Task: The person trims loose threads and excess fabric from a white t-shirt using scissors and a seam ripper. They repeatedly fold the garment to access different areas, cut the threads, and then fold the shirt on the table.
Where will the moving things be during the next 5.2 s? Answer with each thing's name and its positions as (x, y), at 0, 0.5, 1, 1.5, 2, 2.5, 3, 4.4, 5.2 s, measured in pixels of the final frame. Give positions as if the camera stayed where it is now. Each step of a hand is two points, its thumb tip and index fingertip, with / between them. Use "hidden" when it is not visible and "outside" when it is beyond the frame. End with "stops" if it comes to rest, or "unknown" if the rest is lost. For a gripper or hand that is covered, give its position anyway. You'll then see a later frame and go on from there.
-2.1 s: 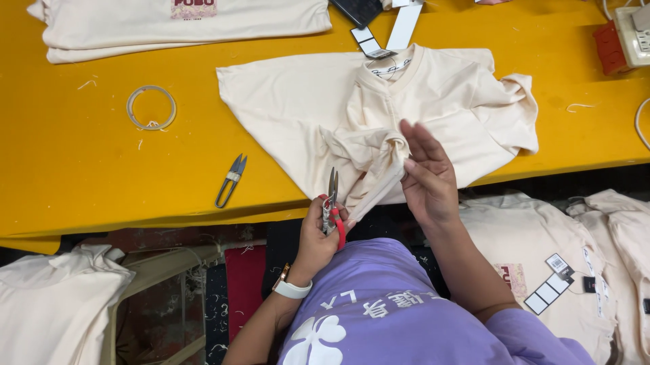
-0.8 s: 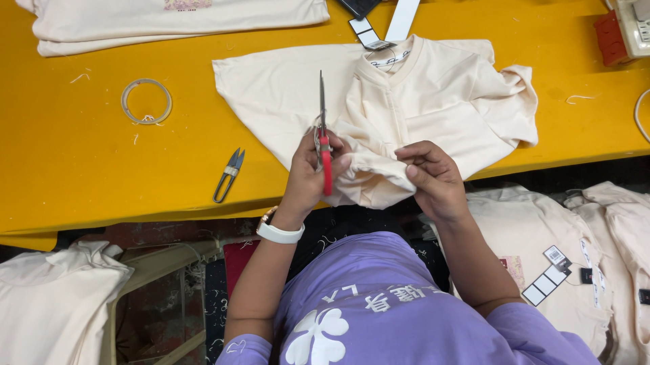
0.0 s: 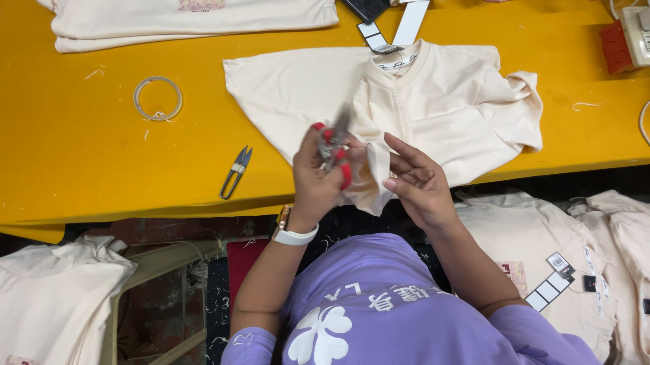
cream FUBU t-shirt: (394, 114) (392, 113) (394, 113) (392, 117) (387, 120) (387, 120) (386, 120) (392, 124) (377, 111)
red-handled scissors: (333, 147) (360, 173) (326, 143) (308, 113) (263, 145) (258, 157) (263, 163) (265, 51) (152, 147)
left hand: (360, 156)/(345, 144) (367, 184)/(359, 169) (353, 154)/(336, 140) (329, 130)/(313, 114) (290, 144)/(282, 135) (293, 158)/(280, 150) (300, 167)/(287, 156) (269, 64)/(253, 55) (258, 93)/(251, 98)
right hand: (387, 185)/(390, 138) (384, 182)/(391, 134) (384, 176)/(387, 125) (364, 217)/(365, 210) (452, 141)/(430, 116) (456, 140)/(435, 119) (460, 140)/(439, 123) (466, 87)/(483, 78) (502, 124)/(509, 127)

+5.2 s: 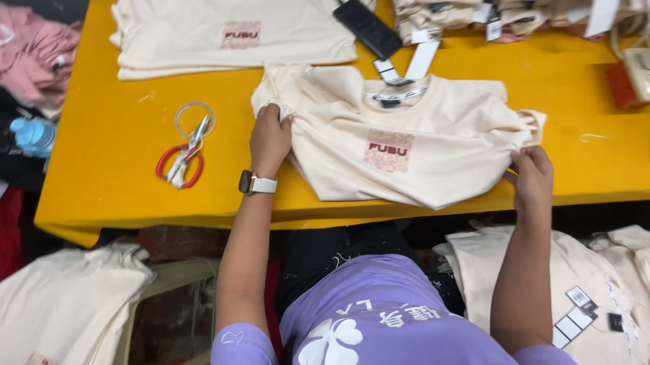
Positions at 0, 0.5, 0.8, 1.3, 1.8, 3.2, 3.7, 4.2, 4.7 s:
cream FUBU t-shirt: (394, 137) (436, 61) (405, 105) (439, 137) (422, 120) (418, 122) (413, 128) stops
left hand: (287, 117)/(280, 121) (240, 22)/outside (144, 68)/(52, 17) (278, 90)/(268, 71) (330, 205)/(336, 204) (349, 194)/(356, 178) (375, 233)/(371, 215) (388, 194)/(377, 162) (263, 195)/(248, 190)
right hand: (514, 153)/(521, 156) (640, 78)/outside unknown

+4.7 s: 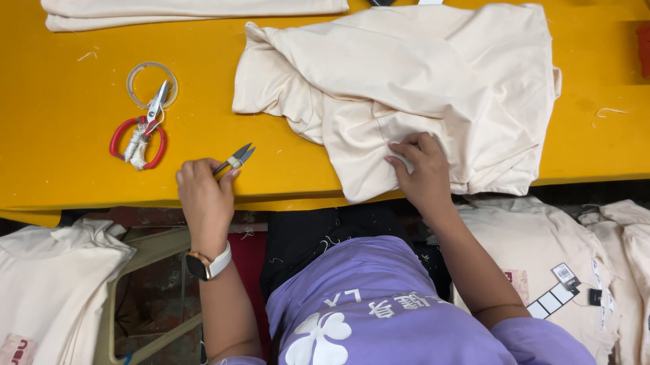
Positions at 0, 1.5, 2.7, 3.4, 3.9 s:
cream FUBU t-shirt: (406, 96) (403, 98) (396, 121) (423, 96) (418, 98)
black thread snips: (233, 163) (231, 143) (231, 143) (231, 143) hidden
left hand: (235, 171)/(217, 167) (292, 151)/(277, 135) (192, 148)/(190, 133) (148, 131)/(165, 112) (154, 142)/(172, 117)
right hand: (389, 154)/(391, 146) (400, 172)/(403, 172) (572, 182)/(551, 163) (604, 169)/(593, 154) (594, 164)/(600, 145)

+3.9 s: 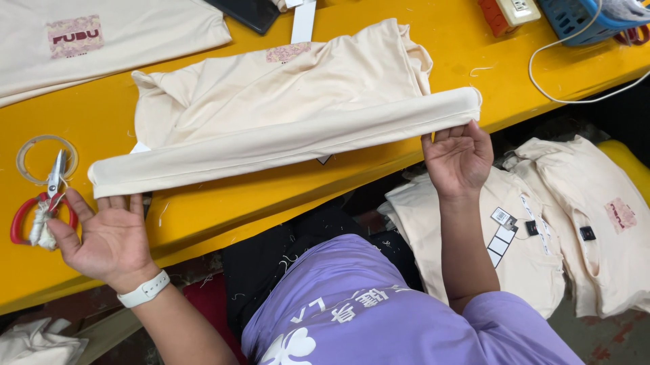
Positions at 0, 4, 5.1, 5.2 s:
cream FUBU t-shirt: (289, 112) (312, 125) (282, 138) (278, 137)
left hand: (51, 224)/(68, 194) (128, 213)/(81, 204) (73, 238)/(43, 220) (74, 236)/(45, 216)

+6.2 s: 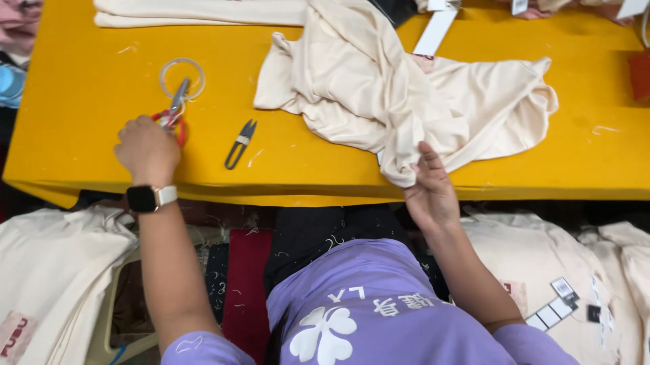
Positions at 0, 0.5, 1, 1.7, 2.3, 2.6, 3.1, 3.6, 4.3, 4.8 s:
red-handled scissors: (172, 116) (295, 153) (367, 169) (387, 163) (354, 150) (339, 183) (352, 190) (364, 197) (366, 196) (366, 163)
left hand: (174, 135)/(148, 127) (310, 162)/(300, 144) (384, 180)/(371, 167) (388, 178)/(383, 161) (371, 170)/(360, 152) (324, 202)/(336, 177) (332, 206)/(345, 187) (352, 221)/(362, 189) (355, 217)/(361, 197) (387, 175)/(375, 161)
right hand: (416, 172)/(424, 144) (411, 181)/(433, 143) (407, 181)/(433, 145) (402, 185)/(420, 153) (405, 184)/(421, 149) (407, 184)/(423, 146) (407, 186)/(423, 149) (412, 187)/(431, 148) (407, 186)/(430, 147) (396, 188)/(421, 152)

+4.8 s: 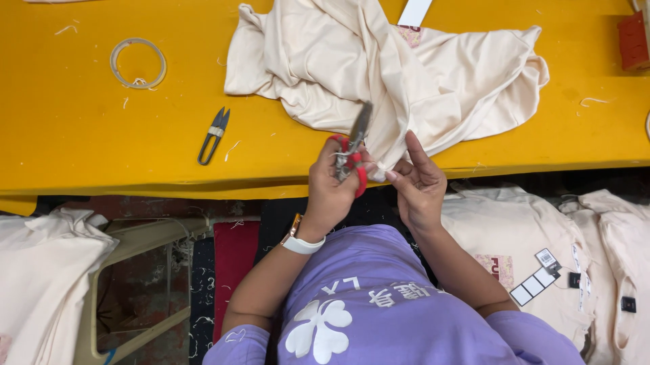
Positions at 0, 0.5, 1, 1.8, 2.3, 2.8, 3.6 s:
red-handled scissors: (351, 154) (356, 162) (346, 187) (358, 186) (358, 186) (362, 186) (356, 185)
left hand: (375, 165)/(361, 150) (365, 175)/(356, 159) (339, 213)/(340, 190) (347, 212)/(351, 188) (347, 213)/(351, 193) (351, 215)/(355, 195) (345, 213)/(350, 194)
right hand: (384, 175)/(409, 136) (390, 167)/(396, 145) (382, 169)/(407, 126) (392, 164)/(410, 133) (394, 164)/(414, 133) (396, 164)/(415, 133) (387, 159)/(397, 130)

